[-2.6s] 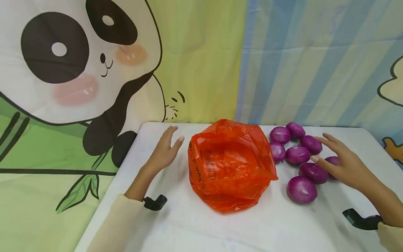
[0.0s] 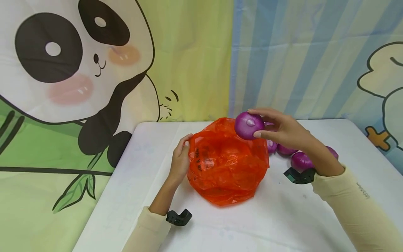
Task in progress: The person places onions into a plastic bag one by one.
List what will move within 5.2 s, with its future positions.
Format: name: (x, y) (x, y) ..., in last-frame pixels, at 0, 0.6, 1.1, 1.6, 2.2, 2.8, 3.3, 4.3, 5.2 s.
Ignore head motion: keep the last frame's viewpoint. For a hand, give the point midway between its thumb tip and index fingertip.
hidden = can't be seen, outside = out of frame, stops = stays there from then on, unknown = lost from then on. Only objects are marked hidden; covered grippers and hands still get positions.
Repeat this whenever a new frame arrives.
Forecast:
purple onion: (249, 125) (224, 124) (208, 144) (208, 160) (208, 165) stops
left hand: (189, 138) (190, 139) (189, 137) (189, 137) (191, 139) (188, 138) (183, 137) (178, 134) (179, 135)
right hand: (251, 125) (225, 122) (207, 142) (205, 158) (205, 162) (217, 156) (241, 144) (288, 136) (307, 147)

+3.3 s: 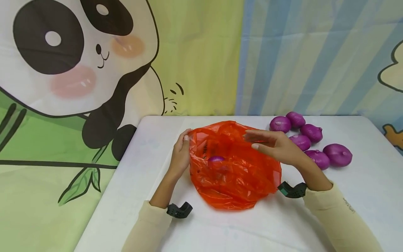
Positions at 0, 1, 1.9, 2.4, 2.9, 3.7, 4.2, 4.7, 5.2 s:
purple onion: (318, 160) (318, 160) (318, 160) (312, 164) (312, 170) (310, 169) (307, 156) (304, 149) (290, 141)
right hand: (249, 141) (299, 134) (319, 146) (313, 155) (309, 165) (307, 163) (306, 150) (305, 143) (292, 134)

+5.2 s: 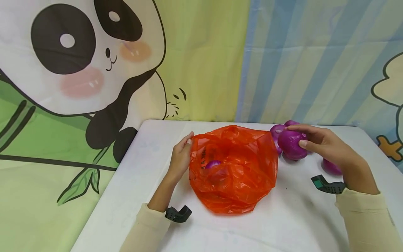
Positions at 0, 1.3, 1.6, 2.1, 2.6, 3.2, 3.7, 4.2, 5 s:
purple onion: (292, 143) (230, 148) (226, 154) (227, 156) (228, 159) (235, 166) stops
right hand: (293, 138) (225, 146) (221, 155) (222, 155) (223, 159) (226, 167) (227, 162) (242, 151) (280, 133)

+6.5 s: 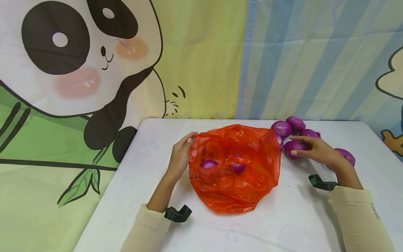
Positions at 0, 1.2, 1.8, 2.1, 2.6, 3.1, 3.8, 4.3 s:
purple onion: (295, 149) (295, 133) (281, 126) (269, 124) (243, 136) (232, 152) (229, 148) (230, 152)
right hand: (291, 146) (294, 131) (283, 124) (272, 123) (245, 135) (230, 151) (227, 146) (226, 151)

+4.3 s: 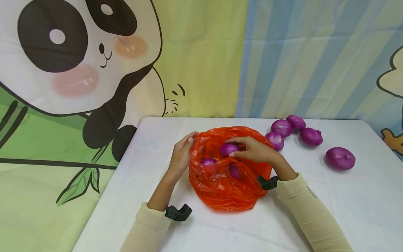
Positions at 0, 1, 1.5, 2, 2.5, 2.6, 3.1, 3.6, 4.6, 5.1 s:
purple onion: (275, 141) (275, 141) (275, 141) (275, 141) (275, 141) (275, 141) (275, 141) (275, 141) (276, 142) (277, 128)
right hand: (226, 150) (232, 150) (238, 149) (247, 139) (264, 126) (266, 126) (278, 125) (279, 130) (271, 139) (279, 124)

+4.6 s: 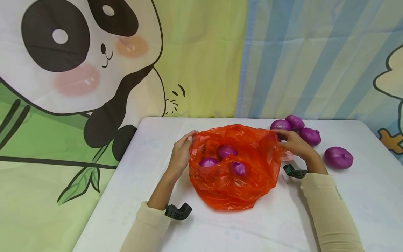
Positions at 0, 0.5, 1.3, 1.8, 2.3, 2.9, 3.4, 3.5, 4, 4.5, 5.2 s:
purple onion: (276, 141) (277, 127) (258, 119) (224, 146) (220, 157) (215, 153) (210, 153) stops
right hand: (270, 139) (278, 124) (260, 118) (222, 146) (216, 156) (217, 150) (219, 149) (220, 150) (239, 139) (265, 134) (299, 137)

